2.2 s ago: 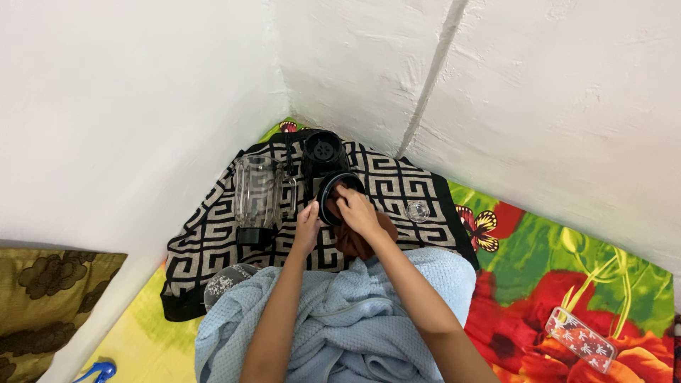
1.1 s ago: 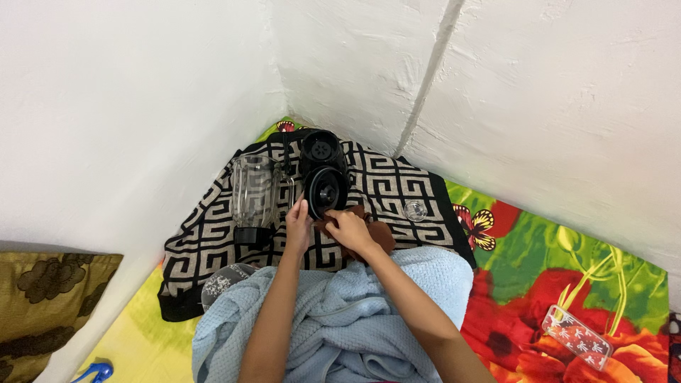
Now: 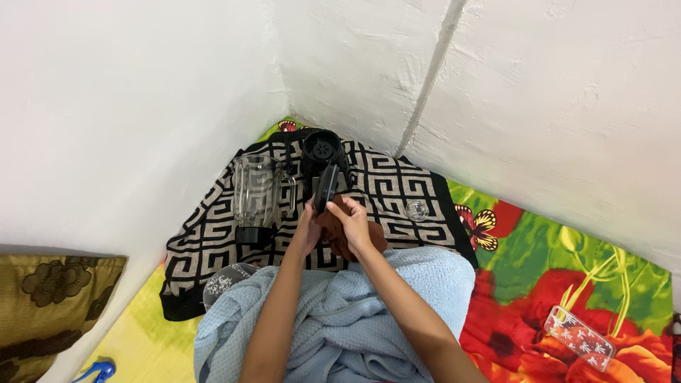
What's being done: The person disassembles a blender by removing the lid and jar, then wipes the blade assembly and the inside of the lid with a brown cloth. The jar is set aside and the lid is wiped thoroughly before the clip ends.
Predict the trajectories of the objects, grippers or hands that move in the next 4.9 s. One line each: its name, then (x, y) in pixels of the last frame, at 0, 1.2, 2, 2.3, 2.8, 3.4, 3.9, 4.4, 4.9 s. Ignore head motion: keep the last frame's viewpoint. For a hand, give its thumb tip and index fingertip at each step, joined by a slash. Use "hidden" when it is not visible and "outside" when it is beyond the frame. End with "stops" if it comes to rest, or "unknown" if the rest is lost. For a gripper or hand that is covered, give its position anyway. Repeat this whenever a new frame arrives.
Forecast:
black round blender lid: (326, 189) (329, 198) (331, 200) (329, 201) (328, 196) (322, 189) (316, 186) (324, 191) (334, 202)
brown cloth: (346, 230) (371, 220) (358, 224) (359, 224) (347, 231) (332, 250) (326, 250) (368, 223) (368, 216)
left hand: (310, 202)/(320, 191) (312, 208)/(324, 197) (309, 214)/(333, 210) (306, 213)/(331, 203) (301, 214)/(325, 198) (311, 211)/(314, 193) (312, 208)/(311, 188) (309, 210)/(319, 193) (322, 222)/(325, 195)
right hand: (330, 204)/(329, 205) (351, 203)/(346, 198) (359, 189)/(357, 182) (360, 190)/(357, 183) (350, 205)/(345, 198) (335, 224)/(322, 223) (337, 220)/(323, 218) (364, 191)/(363, 185) (361, 186)/(354, 179)

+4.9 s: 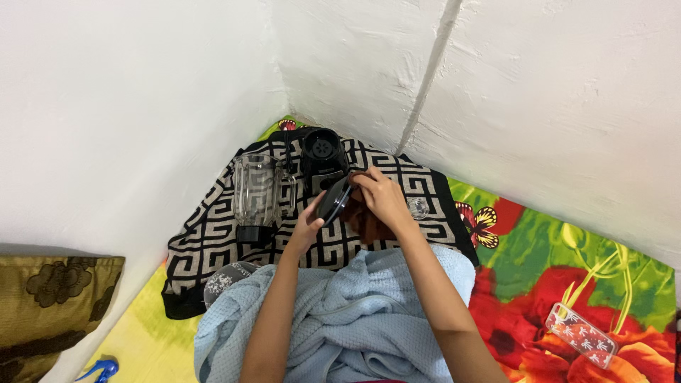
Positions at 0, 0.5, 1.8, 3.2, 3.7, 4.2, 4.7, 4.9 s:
black round blender lid: (334, 200) (327, 198) (331, 202) (327, 184) (328, 189) (339, 191) stops
brown cloth: (367, 214) (378, 217) (363, 221) (329, 247) (342, 231) (356, 223) (366, 219) (359, 223)
left hand: (322, 220)/(325, 193) (321, 213)/(319, 193) (306, 222)/(331, 203) (323, 207)/(313, 180) (320, 201)/(318, 190) (326, 206)/(331, 201) stops
right hand: (360, 184)/(354, 178) (345, 207)/(337, 199) (359, 185)/(351, 179) (336, 222)/(325, 221) (344, 204)/(342, 196) (346, 204)/(339, 197) (352, 197)/(342, 192) (342, 210)/(336, 205)

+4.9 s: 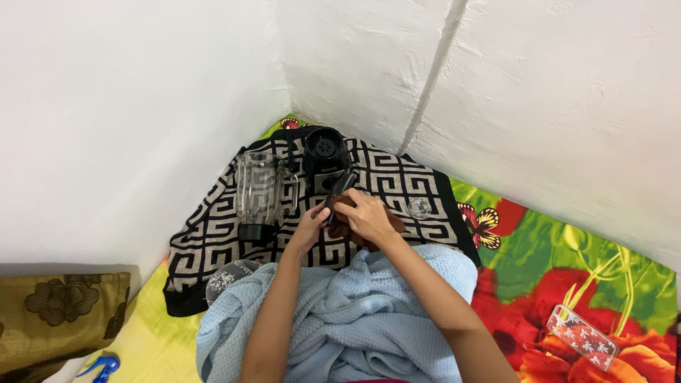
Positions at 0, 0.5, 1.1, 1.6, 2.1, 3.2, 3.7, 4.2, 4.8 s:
left hand: (328, 208)/(332, 200) (334, 211)/(332, 197) (328, 229)/(338, 204) (332, 229)/(336, 192) (348, 228)/(325, 181) (310, 197)/(319, 186) (312, 198)/(321, 189) stops
right hand: (344, 210)/(338, 206) (359, 187)/(353, 182) (370, 179)/(362, 173) (361, 200)/(353, 194) (376, 188)/(362, 188) (385, 195)/(385, 183) (340, 225)/(326, 217) (340, 220)/(328, 209) (353, 198)/(349, 183)

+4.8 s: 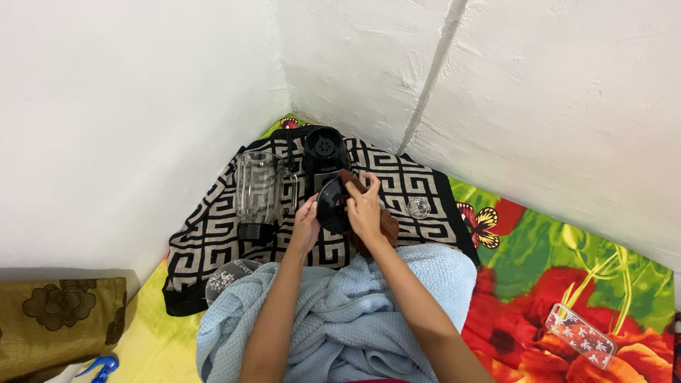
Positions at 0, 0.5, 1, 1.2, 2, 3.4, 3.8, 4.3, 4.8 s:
black round blender lid: (335, 203) (341, 199) (343, 212) (337, 218) (330, 211) (309, 192) (312, 195) (314, 198) (318, 201)
left hand: (315, 201)/(325, 192) (316, 203)/(326, 194) (323, 201)/(336, 198) (321, 201)/(335, 202) (310, 204)/(322, 198) (284, 201)/(295, 190) (282, 199)/(294, 189) (285, 199)/(297, 194) (289, 199)/(301, 195)
right hand: (352, 198)/(348, 183) (367, 191)/(365, 179) (360, 195)/(361, 184) (351, 202)/(350, 189) (343, 204)/(343, 193) (339, 215)/(340, 207) (330, 221)/(330, 212) (321, 223)/(319, 215) (334, 220)/(331, 209)

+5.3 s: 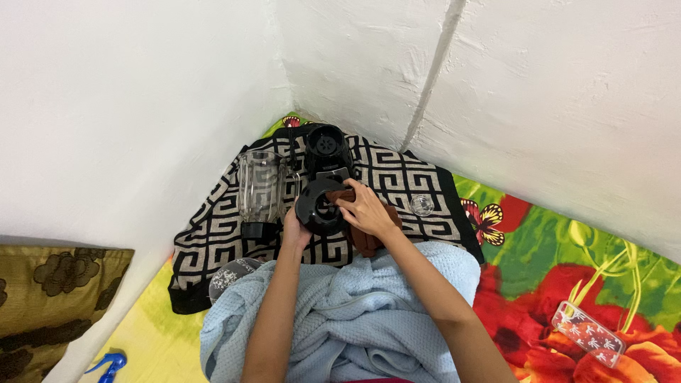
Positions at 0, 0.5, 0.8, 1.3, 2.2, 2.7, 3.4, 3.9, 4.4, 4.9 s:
right hand: (342, 210)/(338, 201) (335, 212)/(332, 202) (328, 204)/(328, 195) (329, 223)/(322, 210) (347, 214)/(336, 202) (340, 221)/(333, 209) (342, 223)/(334, 209) (336, 226)/(329, 212) (338, 234)/(327, 215) (356, 216)/(346, 203)

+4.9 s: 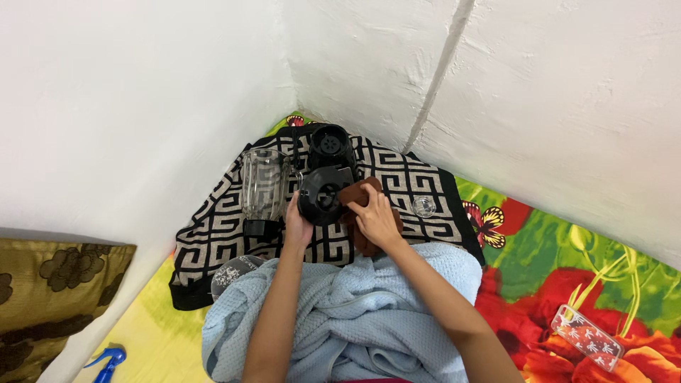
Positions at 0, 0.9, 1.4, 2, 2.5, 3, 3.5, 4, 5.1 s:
black round blender lid: (325, 196) (325, 196) (326, 194) (326, 194) (327, 194) (331, 192) (338, 186) (322, 186) (322, 196)
brown cloth: (366, 217) (374, 218) (371, 223) (376, 219) (372, 222) (375, 224) (359, 233) (363, 226) (374, 225)
left hand: (296, 194)/(306, 189) (294, 195)/(307, 189) (297, 195)/(310, 190) (297, 195)/(307, 188) (298, 195)/(310, 190) (305, 192)/(320, 188) (307, 196)/(320, 188) (288, 193)/(303, 182) (292, 194)/(305, 190)
right hand: (359, 216)/(350, 203) (353, 229)/(344, 214) (334, 229)/(323, 210) (344, 217)/(342, 196) (326, 228)/(331, 207) (326, 222)/(337, 199) (358, 202)/(347, 198) (366, 203)/(371, 188) (340, 228)/(334, 215)

